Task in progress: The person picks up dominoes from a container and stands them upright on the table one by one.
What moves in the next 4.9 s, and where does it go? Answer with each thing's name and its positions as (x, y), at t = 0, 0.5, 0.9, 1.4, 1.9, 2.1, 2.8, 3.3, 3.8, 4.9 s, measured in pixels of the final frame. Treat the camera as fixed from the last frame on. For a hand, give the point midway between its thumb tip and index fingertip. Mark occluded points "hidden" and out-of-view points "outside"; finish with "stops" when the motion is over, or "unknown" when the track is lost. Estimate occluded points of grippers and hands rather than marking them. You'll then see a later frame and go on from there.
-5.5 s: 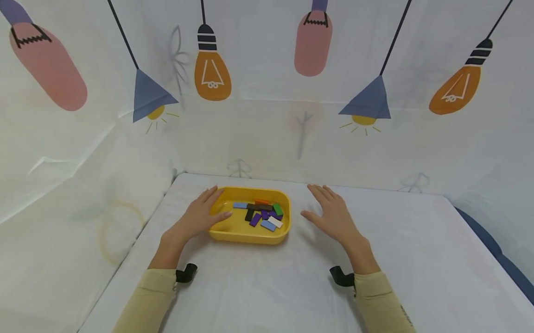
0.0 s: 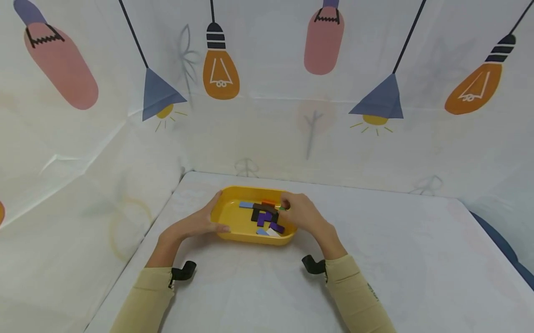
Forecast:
green domino: (283, 207) (290, 202) (297, 197) (304, 194) (310, 194) (312, 193) (313, 197) (313, 200) stops
right hand: (283, 214) (289, 207) (295, 202) (306, 198) (311, 199) (311, 196) (313, 200) stops

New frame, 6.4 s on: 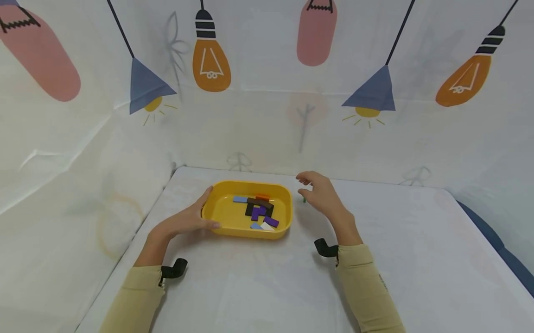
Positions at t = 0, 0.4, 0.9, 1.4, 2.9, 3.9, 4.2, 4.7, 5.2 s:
brown domino: (266, 204) (266, 204) (266, 204) (266, 204) (263, 203) (273, 192) (280, 187) (292, 183) (300, 182)
right hand: (299, 186) (284, 189) (272, 196) (261, 204) (264, 206) (270, 199) (278, 193) (290, 187) (298, 184)

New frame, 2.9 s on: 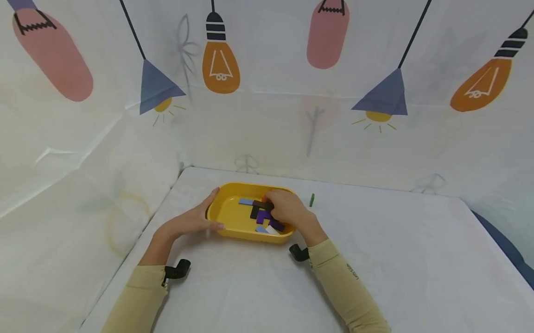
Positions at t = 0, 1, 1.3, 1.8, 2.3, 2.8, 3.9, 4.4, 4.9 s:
brown domino: (270, 205) (279, 194) (287, 191) (299, 186) (308, 185) (315, 186) (319, 197) (318, 200) (317, 202)
right hand: (270, 209) (276, 202) (284, 196) (296, 190) (305, 187) (314, 187) (321, 197) (320, 201) (319, 201)

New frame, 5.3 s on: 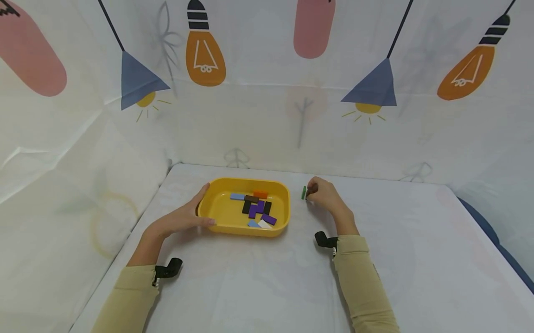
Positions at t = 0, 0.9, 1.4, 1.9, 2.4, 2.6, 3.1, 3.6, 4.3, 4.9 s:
right hand: (310, 195) (314, 187) (308, 176) (286, 182) (268, 197) (266, 201) (261, 211) (262, 217) stops

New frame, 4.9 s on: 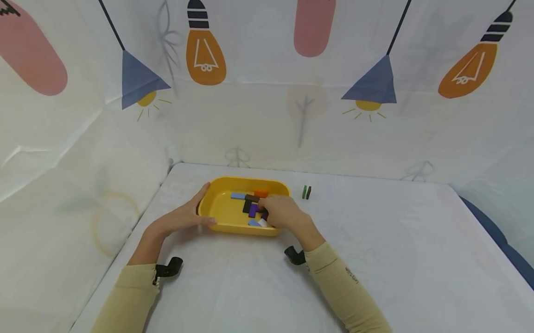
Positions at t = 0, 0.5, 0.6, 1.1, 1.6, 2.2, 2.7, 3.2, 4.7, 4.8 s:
purple domino: hidden hidden hidden hidden hidden (267, 207) (271, 198) (282, 188) (313, 179) (313, 179)
right hand: (266, 219) (265, 217) (265, 217) (266, 216) (267, 218) (267, 215) (272, 205) (282, 195) (313, 183) (314, 183)

